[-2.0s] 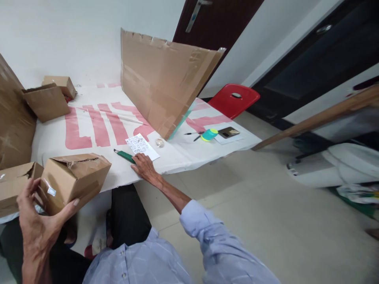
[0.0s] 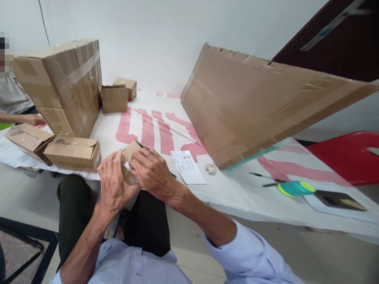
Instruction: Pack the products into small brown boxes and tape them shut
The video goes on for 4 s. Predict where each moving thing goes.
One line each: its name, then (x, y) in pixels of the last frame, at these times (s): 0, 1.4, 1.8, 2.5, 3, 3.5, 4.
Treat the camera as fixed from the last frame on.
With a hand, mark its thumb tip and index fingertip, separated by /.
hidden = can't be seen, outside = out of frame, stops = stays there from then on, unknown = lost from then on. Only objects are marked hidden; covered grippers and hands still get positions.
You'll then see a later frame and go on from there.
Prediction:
small brown cardboard box: (131, 162) (135, 161) (127, 162) (131, 159) (127, 161) (129, 170) (126, 172)
small white sticker label: (127, 166) (129, 161) (191, 154) hidden hidden hidden hidden
left hand: (135, 176)/(122, 151) (140, 176)/(126, 150) (126, 176)/(105, 149) (126, 171)/(105, 140) (119, 176)/(99, 146) (111, 188)/(101, 160) (105, 180)/(98, 165)
right hand: (128, 164)/(130, 168) (137, 159)/(134, 166) (188, 153)/(188, 157) (190, 165)/(187, 167) (186, 168)/(184, 174) (186, 176)/(182, 175) (167, 167)/(162, 164)

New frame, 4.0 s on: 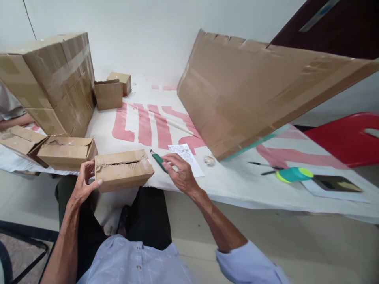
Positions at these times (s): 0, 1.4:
left hand: (102, 180)/(94, 165) (108, 177)/(105, 161)
right hand: (164, 163)/(159, 160) (145, 166)/(146, 158)

